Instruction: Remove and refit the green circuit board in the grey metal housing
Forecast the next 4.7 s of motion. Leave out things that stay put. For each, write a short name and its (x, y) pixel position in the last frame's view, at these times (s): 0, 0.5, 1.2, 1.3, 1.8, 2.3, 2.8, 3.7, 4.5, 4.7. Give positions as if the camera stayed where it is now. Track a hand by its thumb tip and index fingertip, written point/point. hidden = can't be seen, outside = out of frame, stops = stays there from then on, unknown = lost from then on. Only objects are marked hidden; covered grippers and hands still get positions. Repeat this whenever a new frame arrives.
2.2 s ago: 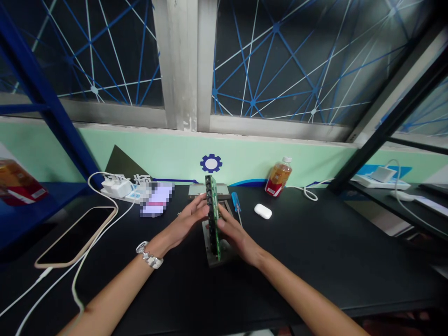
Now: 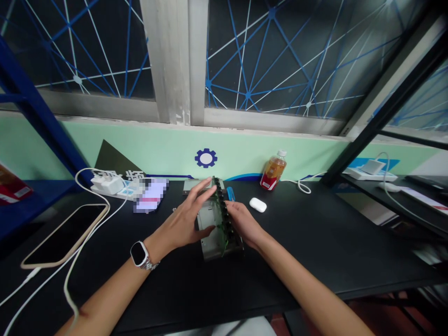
green circuit board: (221, 216) (214, 209) (214, 193) (214, 199) (214, 210) (214, 213) (210, 203) (214, 208) (214, 206) (214, 204)
left hand: (213, 226)/(217, 188) (208, 205)/(207, 200) (197, 200)/(198, 202) (194, 200)/(201, 194) (203, 206)/(204, 191) (211, 205)/(213, 192) (192, 199)/(200, 189) (211, 208)/(214, 192) (214, 214)/(210, 186) (217, 224)/(209, 182)
right hand: (220, 203)/(226, 218) (225, 203)/(228, 209) (232, 199)/(228, 205) (237, 197)/(227, 198) (224, 207)/(225, 196) (207, 234)/(214, 186) (220, 208)/(215, 196) (213, 211)/(208, 202) (218, 207)/(217, 200) (220, 202)/(222, 214)

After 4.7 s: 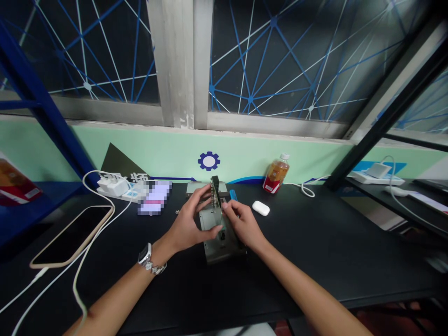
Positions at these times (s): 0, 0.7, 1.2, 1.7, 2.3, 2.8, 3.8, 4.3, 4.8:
green circuit board: (218, 207) (224, 215) (222, 215) (217, 206) (213, 212) (216, 209) (214, 226) (215, 230) (216, 234)
left hand: (221, 227)/(213, 186) (216, 223)/(216, 188) (212, 206)/(213, 196) (206, 203)/(203, 204) (199, 205)/(202, 201) (206, 211)/(209, 210) (206, 215)/(202, 193) (205, 215)/(203, 205) (196, 209)/(201, 207)
right hand: (224, 205)/(226, 217) (223, 206)/(227, 217) (222, 207)/(223, 213) (235, 195)/(235, 215) (234, 208)/(229, 196) (216, 244)/(217, 192) (221, 215)/(220, 196) (224, 214)/(219, 201) (225, 217)/(221, 209)

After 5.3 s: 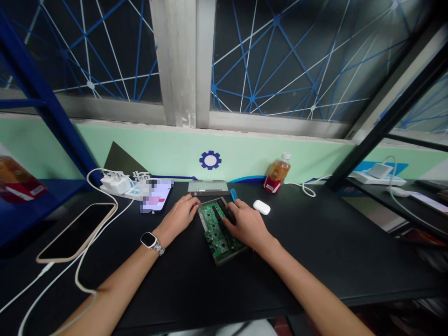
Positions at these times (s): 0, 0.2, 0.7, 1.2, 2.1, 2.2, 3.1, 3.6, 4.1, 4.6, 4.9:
grey metal housing tray: (222, 231) (221, 231) (221, 230) (220, 230) (221, 229) (222, 229) (218, 229) (212, 230) stops
blue-handled screwdriver: (234, 195) (234, 195) (234, 195) (234, 195) (234, 195) (234, 195) (234, 195) (234, 195) (240, 216) (253, 188) (255, 190)
small silver screw: hidden hidden hidden hidden hidden hidden hidden hidden (204, 206) (207, 200) (212, 200)
left hand: (197, 205)/(201, 207) (198, 204)/(202, 207) (199, 204)/(203, 208) (200, 204)/(203, 208) (181, 197)/(182, 199) (179, 202)/(181, 204) (179, 208)/(181, 211) (198, 205)/(200, 208) (204, 206)/(205, 210) (203, 198)/(205, 198) (205, 200)/(207, 199)
right hand: (224, 218)/(228, 212) (219, 224)/(225, 222) (220, 223)/(226, 225) (220, 225)/(225, 226) (238, 231)/(238, 224) (237, 230)/(239, 225) (237, 236)/(235, 229) (226, 235)/(226, 220) (238, 219)/(242, 221) (242, 193)/(243, 195) (245, 191)/(245, 192)

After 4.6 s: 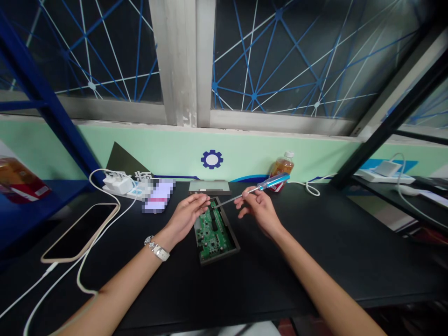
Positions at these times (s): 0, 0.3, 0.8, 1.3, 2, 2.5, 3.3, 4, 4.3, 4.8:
blue-handled screwdriver: (256, 189) (257, 190) (260, 189) (261, 190) (230, 159) (209, 168) (212, 168) stops
left hand: (206, 198)/(207, 198) (208, 200)/(209, 199) (208, 201)/(210, 200) (208, 200)/(209, 200) (206, 196)/(206, 194) (203, 202)/(207, 202) (206, 200)/(209, 199) (216, 197)/(217, 197) (216, 197)/(219, 195) (218, 196)/(215, 193)
right hand: (244, 193)/(246, 195) (247, 191)/(248, 192) (249, 191)/(249, 192) (248, 193)/(241, 193) (222, 174)/(225, 182) (212, 181)/(215, 186) (213, 181)/(217, 186) (211, 183)/(217, 188) (214, 184)/(209, 182) (211, 183)/(216, 184)

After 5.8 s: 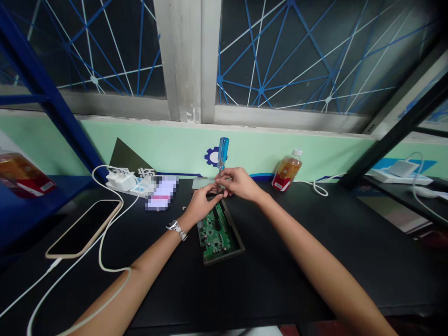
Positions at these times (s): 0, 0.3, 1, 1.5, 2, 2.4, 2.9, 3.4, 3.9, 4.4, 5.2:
blue-handled screwdriver: (221, 165) (221, 165) (222, 167) (222, 166) (223, 166) (221, 167) (222, 168) (223, 166) (232, 168) (237, 165) (237, 164)
small silver screw: (183, 208) (183, 208) (183, 208) (183, 208) (183, 208) hidden hidden hidden (196, 194) (204, 195) (202, 188)
left hand: (223, 195)/(223, 191) (223, 194)/(218, 193) (220, 194)/(224, 194) (221, 194)/(220, 193) (220, 193)/(224, 194) (217, 198)/(219, 196) (209, 198)/(212, 200) (185, 204)/(185, 205) (196, 196)/(195, 199) (201, 193)/(201, 193) (199, 190)/(201, 190)
right hand: (217, 182)/(218, 184) (216, 181)/(223, 183) (218, 184)/(212, 183) (214, 180)/(222, 185) (218, 172)/(219, 173) (215, 170)/(227, 174) (215, 169)/(227, 177) (217, 168)/(220, 168) (226, 161)/(232, 164) (228, 162)/(237, 164) (230, 160)/(239, 162)

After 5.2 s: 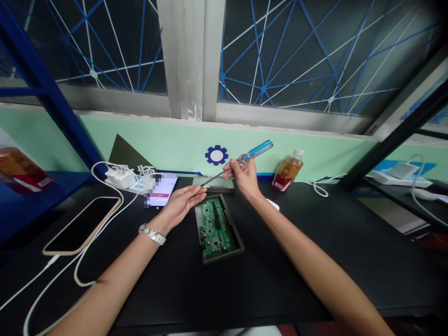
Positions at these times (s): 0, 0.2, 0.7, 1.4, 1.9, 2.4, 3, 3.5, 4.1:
blue-handled screwdriver: (239, 162) (238, 162) (205, 159) (201, 165) stops
left hand: (200, 188)/(202, 188) (203, 192)/(202, 193) (200, 197)/(202, 198) (203, 196)/(201, 194) (203, 194)/(205, 194) (207, 192)/(202, 188) (204, 191)/(203, 192) (207, 193)/(205, 188) (204, 191)/(202, 194)
right hand: (232, 158)/(241, 160) (228, 160)/(238, 161) (198, 169)/(199, 163) (195, 174)/(194, 169) (199, 182)/(194, 178) (198, 180)/(200, 181) (196, 181)/(197, 175) (200, 180)/(199, 181) (195, 179)/(201, 176)

